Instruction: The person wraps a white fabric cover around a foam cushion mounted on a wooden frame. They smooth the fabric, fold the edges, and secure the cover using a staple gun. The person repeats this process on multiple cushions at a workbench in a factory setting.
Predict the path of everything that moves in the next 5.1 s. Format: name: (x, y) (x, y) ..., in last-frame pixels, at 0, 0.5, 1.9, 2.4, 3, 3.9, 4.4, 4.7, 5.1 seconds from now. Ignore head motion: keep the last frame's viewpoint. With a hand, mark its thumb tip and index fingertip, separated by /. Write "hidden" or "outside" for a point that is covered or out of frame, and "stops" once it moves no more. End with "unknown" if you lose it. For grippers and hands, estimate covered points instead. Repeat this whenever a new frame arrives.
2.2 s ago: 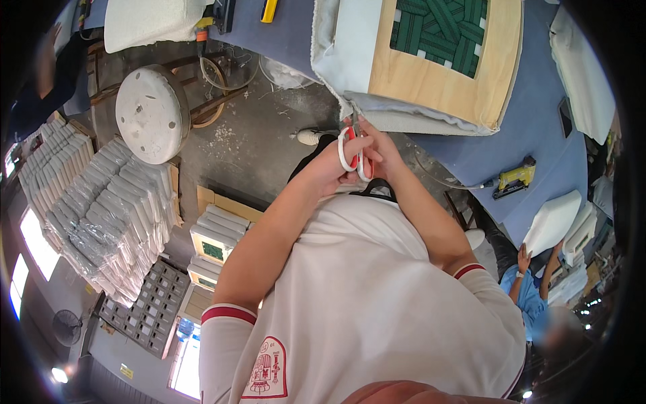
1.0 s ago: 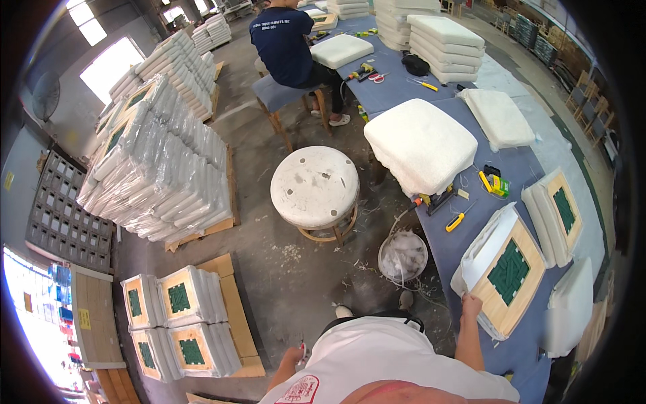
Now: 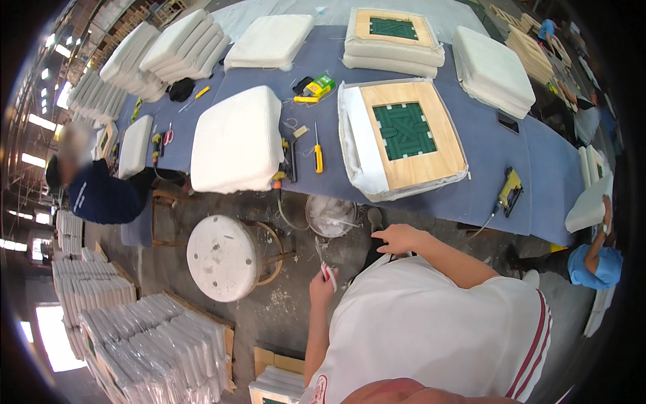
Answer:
red and white scissors: (326, 270) (325, 204) (326, 147) stops
white cushion on wooden frame with green webbing: (402, 135) (402, 135) (425, 91) (388, 124) (388, 120) (389, 117) (385, 118) (387, 116) (387, 112)
wad of white batting: hidden hidden hidden hidden hidden hidden hidden (331, 132) (342, 140)
left hand: (337, 270)/(329, 274) (346, 229)/(332, 220) (310, 117)/(311, 96) (348, 133)/(338, 138) (334, 112)/(306, 119) (321, 119)/(310, 93) (307, 133)/(309, 101) (324, 161)/(325, 135) (344, 147)/(332, 118)
right hand: (380, 253)/(374, 237) (358, 121)/(355, 107) (528, 142)/(534, 126) (463, 137)/(464, 127) (457, 133)/(461, 119) (341, 80)/(351, 85) (341, 76)/(341, 80) (337, 81)/(338, 81) (337, 68)/(339, 73)

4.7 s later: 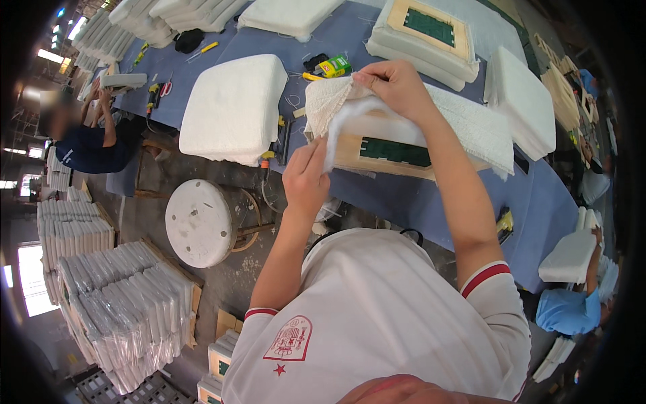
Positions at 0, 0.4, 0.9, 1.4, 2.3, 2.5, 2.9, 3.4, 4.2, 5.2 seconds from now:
white cushion on wooden frame with green webbing: (402, 129) (403, 126) (404, 122) (397, 118) (386, 126) (387, 127) (385, 122) (385, 120) (407, 109) (418, 113)
wad of white batting: (333, 136) (343, 152) (364, 196) (373, 199) hidden hidden hidden hidden hidden (392, 130)
left hand: (317, 166)/(326, 140) (343, 158)/(337, 125) (360, 201)/(365, 190) (364, 206)/(376, 191) (310, 278)/(307, 278) (283, 264)/(281, 258) (279, 270)/(280, 268) (281, 238)/(279, 238) (367, 89)/(363, 64) (380, 143)/(394, 121)
right hand: (356, 79)/(358, 78) (361, 65)/(361, 68) (362, 57)/(362, 62) (364, 65)/(365, 66) (380, 56)/(387, 65) (382, 55)/(388, 63) (378, 60)/(390, 69) (372, 58)/(379, 59) (386, 60)/(388, 60) (388, 65)/(392, 69)

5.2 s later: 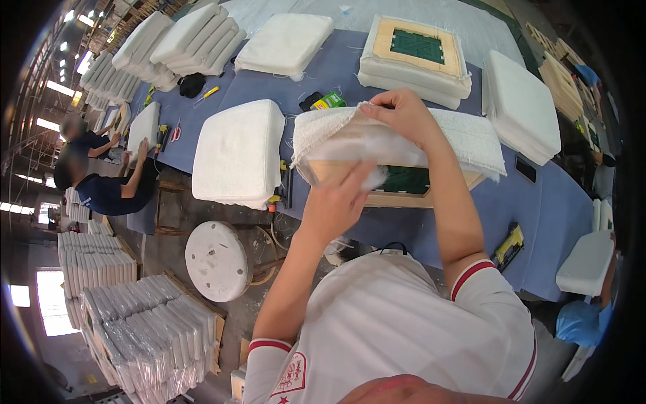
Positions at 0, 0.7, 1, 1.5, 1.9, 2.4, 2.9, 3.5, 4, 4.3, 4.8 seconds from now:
white cushion on wooden frame with green webbing: (399, 154) (388, 145) (388, 145) (372, 149) (326, 179) (308, 173) (317, 174) (287, 193) (290, 199) (294, 187) (297, 178)
wad of white batting: (371, 179) (282, 254) (300, 252) (292, 242) (303, 249) (299, 242) hidden hidden hidden hidden hidden
left hand: (361, 192)/(372, 170) (290, 251)/(286, 256) (303, 250)/(300, 255) (294, 251)/(291, 251) (298, 260)/(300, 248) (296, 253)/(297, 242) (312, 240)/(312, 235) (273, 153)/(261, 140) (299, 168)/(282, 151) (323, 195)/(316, 183) (291, 139)/(259, 118)
right hand: (363, 111)/(369, 112) (465, 148)/(465, 108) (492, 147)/(501, 102) (460, 132)/(469, 83) (353, 129)/(326, 72) (351, 134)/(324, 75) (369, 137)/(346, 79) (315, 139)/(294, 84) (316, 144)/(278, 118) (292, 116)/(305, 111) (276, 85)/(306, 105)

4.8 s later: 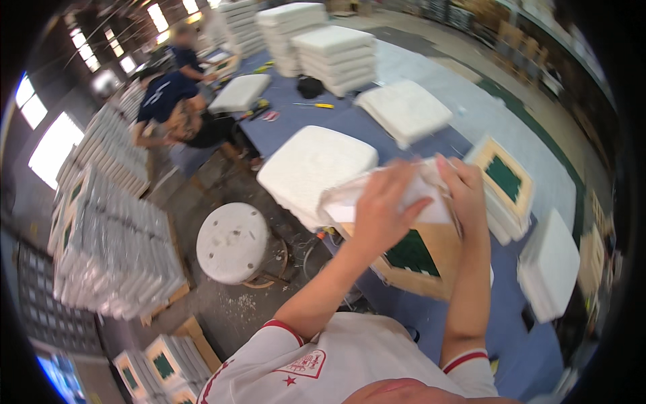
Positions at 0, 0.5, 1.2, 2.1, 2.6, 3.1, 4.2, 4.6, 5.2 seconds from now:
white cushion on wooden frame with green webbing: (406, 230) (399, 233) (400, 236) (391, 235) (410, 228) (407, 239) (395, 233) (389, 232) (395, 232)
left hand: (418, 201)/(414, 173) (419, 216)/(425, 205) (412, 225)/(421, 210) (383, 213)/(392, 191) (393, 270)/(401, 260) (380, 237)/(395, 220) (392, 214)/(399, 190) (406, 250)/(416, 237) (408, 237)/(419, 226)
right hand: (435, 159)/(440, 184) (436, 168)/(434, 169) (439, 160)/(438, 161) (419, 159)/(419, 161) (454, 162)/(451, 163) (459, 171)/(453, 171) (435, 157)/(432, 159) (427, 154)/(426, 154) (434, 157)/(432, 159)

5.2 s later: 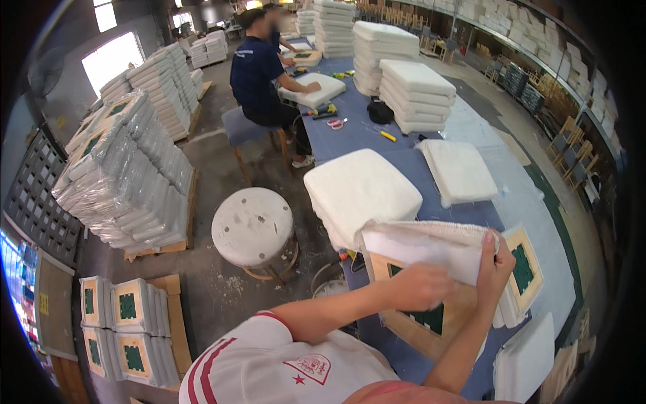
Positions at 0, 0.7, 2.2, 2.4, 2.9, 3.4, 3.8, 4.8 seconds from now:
left hand: (440, 294)/(453, 288) (431, 269)/(446, 261) (385, 345)/(397, 346) (397, 328)/(409, 325) (421, 279)/(426, 265) (415, 261)/(423, 249) (415, 272)/(422, 262) (414, 268)/(414, 260)
right hand: (489, 235)/(485, 235) (492, 236)/(488, 237) (487, 242)/(484, 239) (490, 244)/(486, 243) (485, 241)/(482, 240) (453, 257)/(468, 238) (460, 257)/(473, 242) (468, 259)/(480, 248)

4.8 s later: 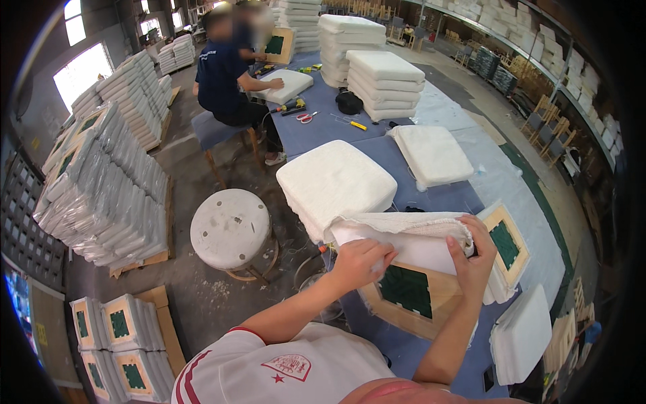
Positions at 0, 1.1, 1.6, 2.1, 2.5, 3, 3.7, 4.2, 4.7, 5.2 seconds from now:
white cushion on wooden frame with green webbing: (406, 273) (418, 270) (414, 272) (423, 277) (421, 273) (414, 268) (411, 273) (406, 263) stops
left hand: (393, 253)/(391, 245) (362, 299)/(364, 294) (379, 300)/(377, 298) (371, 302)/(370, 300) (371, 301)/(369, 299) (370, 302)/(369, 300) (411, 265)/(404, 249) (400, 246)/(407, 229) (388, 256)/(401, 242) (399, 259)/(402, 251)
right hand: (447, 238)/(458, 226) (482, 252)/(490, 236) (483, 264)/(490, 249) (493, 279)/(500, 263) (494, 274)/(502, 258) (481, 264)/(489, 249) (472, 264)/(480, 251) (461, 240)/(470, 225) (464, 228)/(469, 216) (463, 229)/(470, 217)

